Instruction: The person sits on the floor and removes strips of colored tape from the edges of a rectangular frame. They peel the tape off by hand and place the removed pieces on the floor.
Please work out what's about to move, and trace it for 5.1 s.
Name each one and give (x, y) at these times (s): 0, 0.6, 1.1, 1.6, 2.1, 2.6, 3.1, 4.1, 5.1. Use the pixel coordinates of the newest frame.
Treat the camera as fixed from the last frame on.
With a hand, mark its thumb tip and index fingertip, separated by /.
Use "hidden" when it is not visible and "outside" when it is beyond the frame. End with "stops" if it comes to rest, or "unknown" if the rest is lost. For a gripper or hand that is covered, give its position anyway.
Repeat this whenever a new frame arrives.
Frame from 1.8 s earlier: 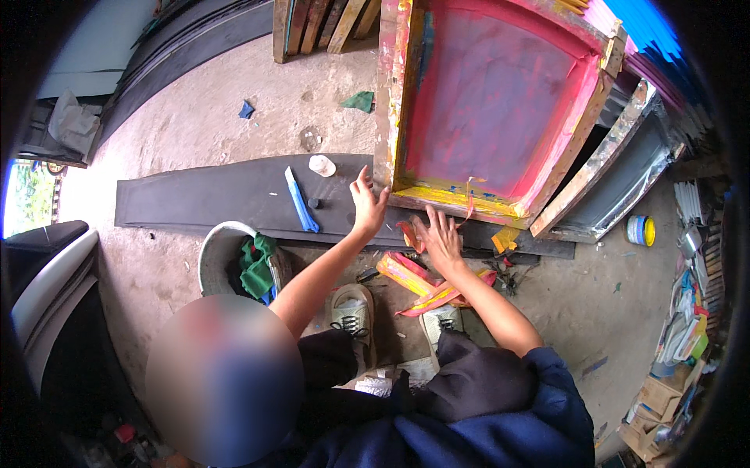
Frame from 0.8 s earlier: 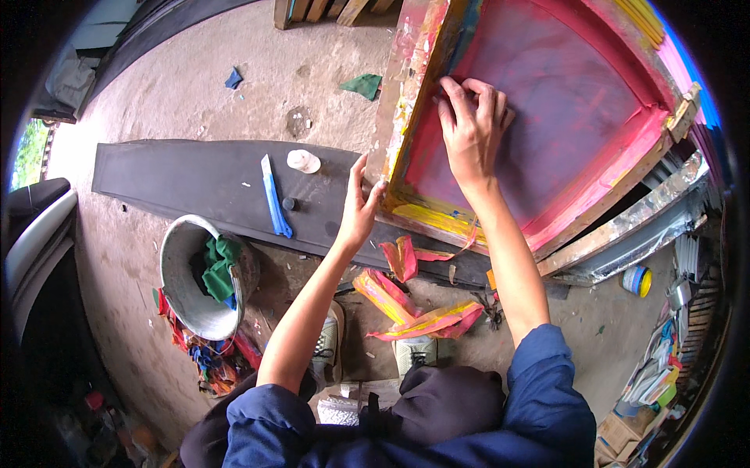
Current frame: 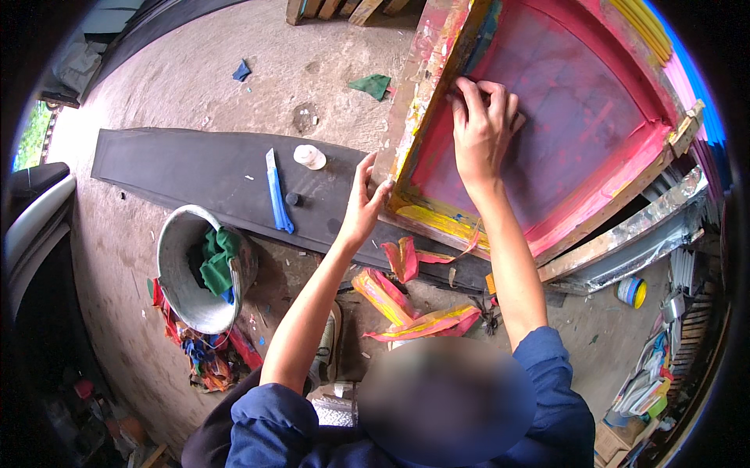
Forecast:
short pink tape strip: (432, 147) (432, 147) (432, 147) (432, 147) (431, 150) (432, 145) (447, 177) (395, 260) (404, 254)
left hand: (390, 183)/(376, 152) (391, 184)/(377, 151) (390, 183)/(376, 151) (391, 183)/(376, 152) (387, 182)/(367, 152) (383, 182)/(368, 152) (386, 181)/(371, 151) (376, 192)/(367, 166) (390, 185)/(358, 156)
right hand: (458, 100)/(458, 84) (455, 100)/(456, 86) (453, 100)/(453, 95) (450, 108)/(452, 100) (448, 132)/(449, 128) (444, 138)/(444, 124) (464, 200)/(469, 199) (425, 254)/(436, 246) (462, 183)/(477, 151)

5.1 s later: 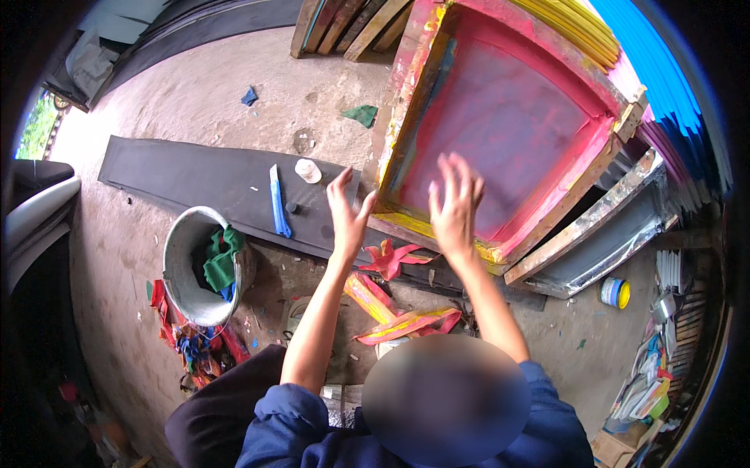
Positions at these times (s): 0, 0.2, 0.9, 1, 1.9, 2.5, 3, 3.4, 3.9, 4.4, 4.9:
left hand: (377, 194)/(352, 169) (403, 161)/(373, 127) unknown
right hand: (436, 189)/(447, 161) (452, 113)/(471, 85) (458, 97)/(460, 79) (457, 97)/(455, 83) (462, 84)/(466, 87) (460, 89)/(469, 85) (462, 82)/(465, 85) (460, 93)/(468, 85) (449, 99)/(454, 86) (456, 88)/(463, 86) (459, 85)/(464, 87)

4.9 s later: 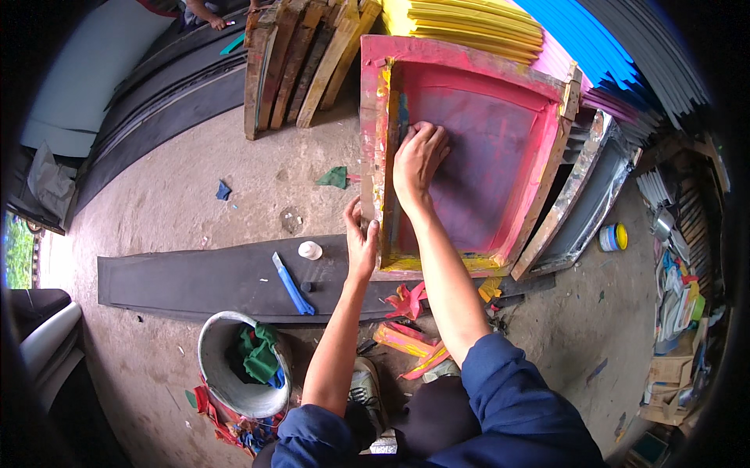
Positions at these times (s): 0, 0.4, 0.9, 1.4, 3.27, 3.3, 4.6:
left hand: (379, 219)/(356, 197) (376, 219)/(357, 196) (379, 219)/(359, 196) (380, 220)/(358, 197) (373, 238)/(356, 208) stops
right hand: (412, 129)/(417, 129) (415, 137)/(421, 130) (414, 128)/(418, 127) (421, 141)/(422, 141) (376, 209)/(387, 207) (375, 208)/(386, 206) (380, 195)/(391, 191)

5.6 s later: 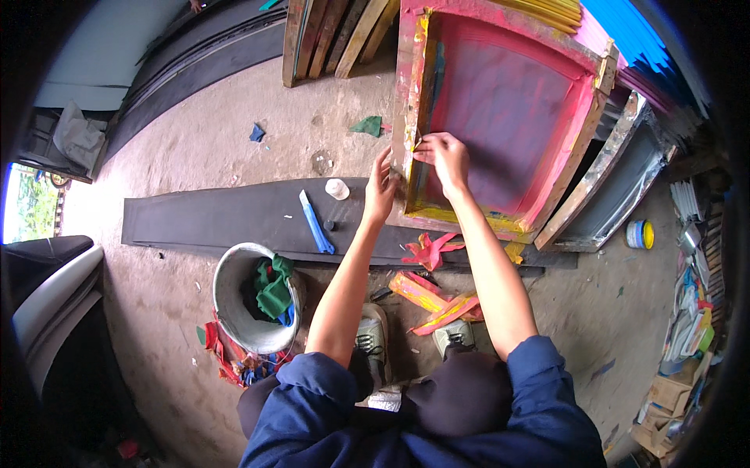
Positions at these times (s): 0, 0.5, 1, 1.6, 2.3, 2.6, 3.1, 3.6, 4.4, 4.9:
left hand: (398, 176)/(389, 146) (398, 127)/(390, 115) (396, 121)/(389, 123) (400, 121)/(391, 121) (418, 149)/(385, 111) (416, 152)/(382, 114) (413, 159)/(386, 117) (397, 152)/(390, 148) (401, 156)/(392, 151) (392, 177)/(393, 176)
right hand: (432, 132)/(426, 138) (411, 133)/(419, 136) (417, 137)/(421, 139) (428, 140)/(434, 145) (427, 138)/(432, 142) (416, 139)/(435, 149) (413, 147)/(420, 153) (411, 159)/(419, 168) (425, 162)/(423, 150) (429, 181)/(414, 173)

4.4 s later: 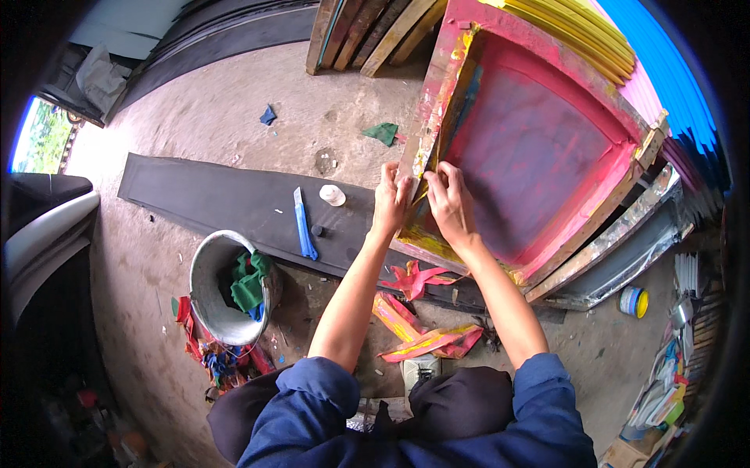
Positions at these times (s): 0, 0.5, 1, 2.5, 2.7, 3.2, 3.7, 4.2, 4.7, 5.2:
long yellow tape strip: (437, 132) (433, 140) (434, 140) (434, 146) (436, 146) (434, 143) (433, 145) (435, 147) (438, 143) (430, 149)
left hand: (408, 176)/(399, 168) (393, 196)/(395, 195) (404, 193)/(394, 188) (397, 201)/(393, 207) (396, 200)/(393, 205) (393, 199)/(392, 206) (389, 201)/(388, 200) (387, 202)/(387, 215) (389, 203)/(390, 215) (387, 202)/(388, 198)
right hand: (431, 189)/(431, 176) (430, 210)/(416, 199) (423, 210)/(413, 203) (418, 227)/(411, 223) (421, 228)/(413, 224) (408, 228)/(419, 216) (413, 236)/(419, 234) (420, 238)/(424, 239) (430, 242)/(434, 241) (426, 226)/(433, 230)

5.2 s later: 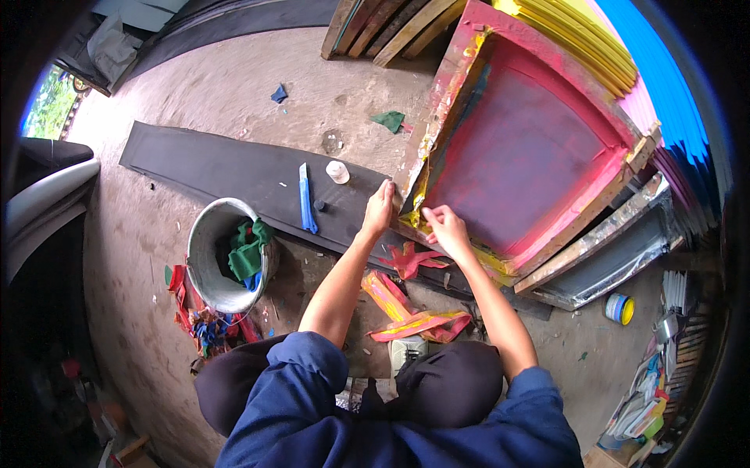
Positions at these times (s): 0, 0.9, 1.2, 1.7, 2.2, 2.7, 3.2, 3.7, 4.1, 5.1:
wooden screen-printing frame with pink mesh: (521, 154) (522, 157) (523, 157) (522, 160) (526, 162) (524, 163) (530, 182) (527, 168) (526, 165) (524, 171)
long yellow tape strip: (436, 138) (437, 131) (431, 148) (473, 145) (468, 136) (457, 138) (513, 117) (499, 78) (487, 105) (556, 119)
left hand: (391, 184)/(390, 182) (397, 162)/(400, 175) (396, 165)/(400, 177) (395, 163)/(399, 171) (410, 123)/(414, 117) (423, 90)/(425, 103) (437, 97)/(433, 109) (403, 97)/(409, 105) (448, 59)/(445, 67) (444, 61)/(444, 76)
right hand: (426, 210)/(432, 215) (420, 211)/(425, 219) (434, 213)/(438, 224) (536, 193)/(538, 197) (526, 130)/(522, 135) (475, 157)/(477, 161) (557, 138)/(561, 145) (535, 75)/(541, 81) (509, 128)/(512, 134) (591, 169)/(620, 143)

